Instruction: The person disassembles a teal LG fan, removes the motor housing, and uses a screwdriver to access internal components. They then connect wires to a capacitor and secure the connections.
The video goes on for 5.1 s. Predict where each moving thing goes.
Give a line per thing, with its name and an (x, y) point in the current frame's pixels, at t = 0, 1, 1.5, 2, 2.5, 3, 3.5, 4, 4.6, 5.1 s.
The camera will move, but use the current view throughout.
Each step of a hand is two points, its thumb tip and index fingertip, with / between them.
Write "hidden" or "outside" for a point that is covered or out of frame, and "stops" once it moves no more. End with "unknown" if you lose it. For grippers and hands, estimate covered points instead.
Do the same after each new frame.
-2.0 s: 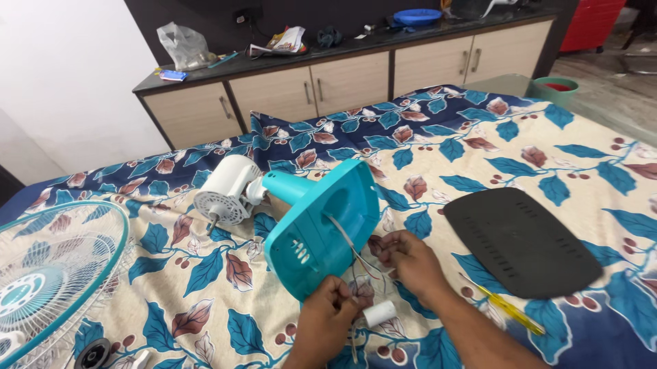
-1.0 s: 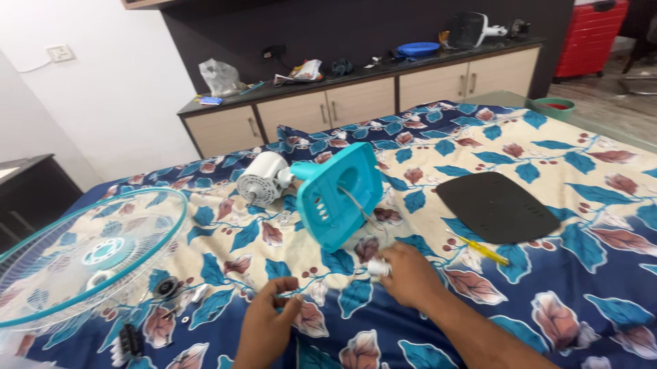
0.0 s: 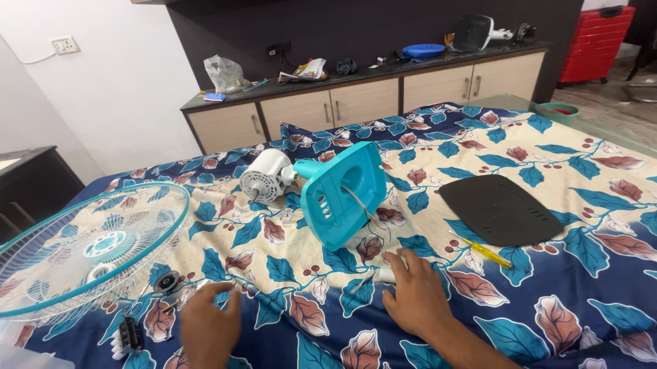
white cylindrical capacitor: (388, 275) (391, 275) (393, 275) (393, 275) (392, 277) (268, 228) (222, 250) (229, 253) stops
black switch unit with white push buttons: (126, 337) (308, 286) (432, 253) (460, 244) (447, 243) (452, 240) (446, 241) (378, 259) (357, 276) (351, 273)
left hand: (237, 286)/(229, 285) (311, 295)/(304, 263) (358, 275)/(349, 246) (364, 268)/(363, 270) (378, 285)/(374, 279) (269, 249)/(268, 250) (249, 259)/(242, 254) (335, 267)/(322, 256) (367, 293)/(342, 257) (360, 293)/(338, 254)
right hand: (385, 292)/(383, 254) (352, 304)/(360, 259) (407, 253)/(412, 245) (450, 247)/(429, 253) (441, 248)/(420, 253) (444, 245)/(423, 253) (420, 245)/(414, 256) (370, 279)/(382, 255) (363, 284)/(364, 276) (386, 238)/(387, 234)

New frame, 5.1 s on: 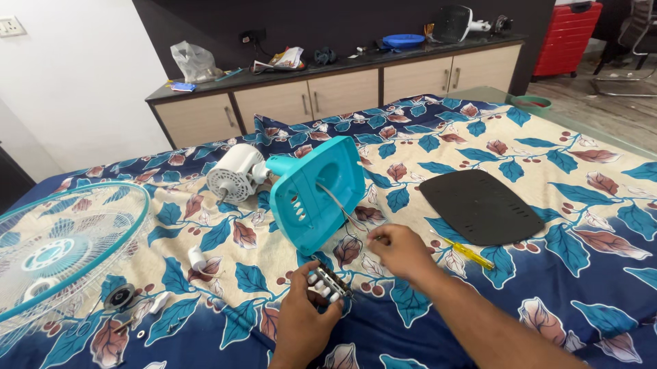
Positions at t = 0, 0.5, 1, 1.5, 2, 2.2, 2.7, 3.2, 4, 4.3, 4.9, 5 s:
black switch unit with white push buttons: (327, 284) (331, 267) (336, 287) (344, 280) (341, 264) (340, 267) (330, 292) (343, 296) stops
bundle of fan motor wires: (350, 219) (348, 220) (346, 208) (348, 206) (347, 208) (349, 216) (346, 221) stops
left hand: (338, 303)/(315, 262) (339, 286)/(327, 254) (329, 281)/(331, 272) (342, 281)/(334, 266) (355, 281)/(337, 252) (353, 287)/(339, 254) (335, 302)/(310, 255) (343, 266)/(336, 253) (337, 264)/(333, 264) stops
right hand: (365, 243)/(367, 239) (354, 250)/(356, 255) (356, 246)/(358, 245) (355, 244)/(358, 245) (351, 248)/(350, 245) (353, 254)/(351, 250) (351, 260)/(350, 257) (348, 260)/(346, 263) (344, 263)/(343, 266) (342, 266)/(341, 268) (344, 262)/(343, 270) (343, 260)/(342, 268)

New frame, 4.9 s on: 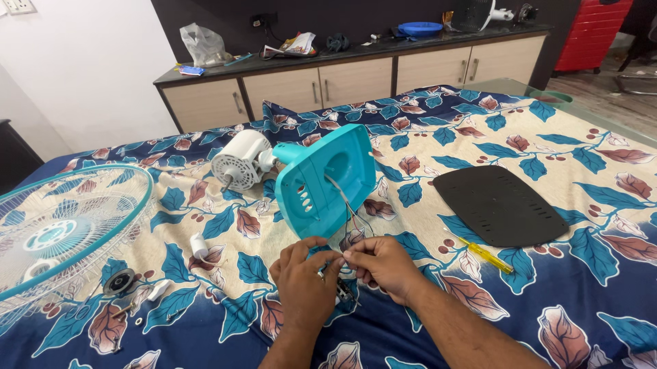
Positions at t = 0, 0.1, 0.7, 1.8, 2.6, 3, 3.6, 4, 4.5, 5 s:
black switch unit with white push buttons: (344, 290) (344, 290) (344, 290) (341, 271) (348, 267) stops
left hand: (342, 261)/(337, 257) (343, 260)/(338, 258) (332, 250)/(330, 259) (353, 292)/(332, 248) (358, 292)/(342, 247) stops
right hand: (348, 253)/(346, 261) (347, 251)/(346, 260) (345, 253)/(346, 262) (352, 254)/(351, 246) (354, 251)/(348, 260) (355, 253)/(351, 264) (359, 248)/(350, 245) (356, 248)/(355, 243) (353, 253)/(354, 248) (354, 254)/(353, 249)

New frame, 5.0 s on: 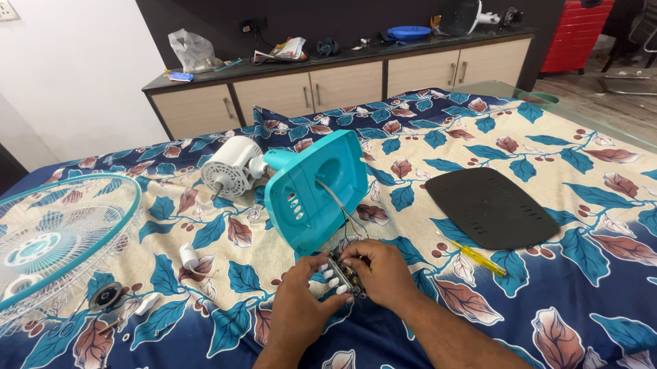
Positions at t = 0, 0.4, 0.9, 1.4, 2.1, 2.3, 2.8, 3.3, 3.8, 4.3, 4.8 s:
right hand: (346, 262)/(345, 257) (346, 262)/(346, 257) (349, 260)/(347, 255) (348, 257)/(349, 250) (347, 273)/(338, 252) (347, 269)/(343, 259) (352, 258)/(349, 237) (355, 251)/(355, 232) (366, 240)/(374, 227) (352, 249)/(355, 234) (364, 240)/(367, 240)

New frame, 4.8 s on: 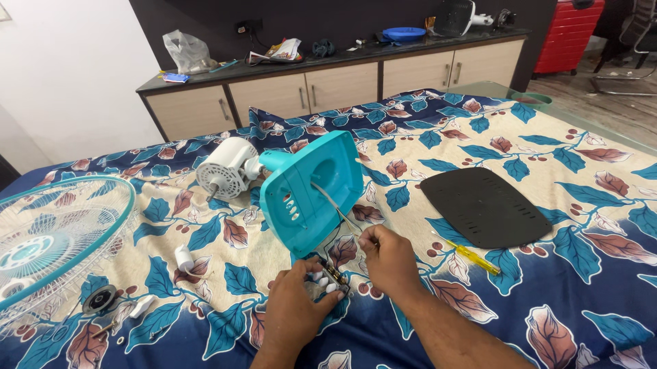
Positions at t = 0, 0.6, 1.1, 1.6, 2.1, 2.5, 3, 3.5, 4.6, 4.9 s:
black switch unit with white push buttons: (330, 276) (327, 277) (325, 277) (334, 258) (332, 251) (334, 254) stops
left hand: (341, 297)/(318, 265) (341, 298)/(317, 267) (340, 296)/(317, 270) (340, 280)/(325, 248) (345, 267)/(323, 243) (340, 246)/(330, 242) (331, 249)/(330, 247) (332, 249)/(328, 247) (344, 281)/(319, 247) (342, 276)/(319, 244)
right hand: (361, 241)/(364, 241) (361, 236)/(354, 238) (340, 242)/(342, 247) (343, 228)/(347, 227) (350, 233)/(350, 237) (339, 237)/(341, 242) (340, 239)/(337, 231) (339, 239)/(333, 237) (346, 240)/(347, 241) (348, 243)/(348, 240)

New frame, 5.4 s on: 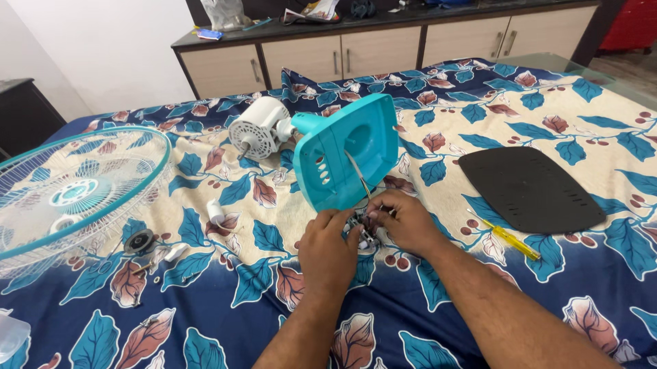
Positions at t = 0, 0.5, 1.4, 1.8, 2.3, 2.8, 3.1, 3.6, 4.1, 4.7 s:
left hand: (360, 229)/(351, 213) (363, 219)/(358, 220) (364, 218)/(359, 217) (358, 216)/(353, 223) (373, 247)/(341, 222) (369, 250)/(348, 217) (372, 249)/(351, 216) stops

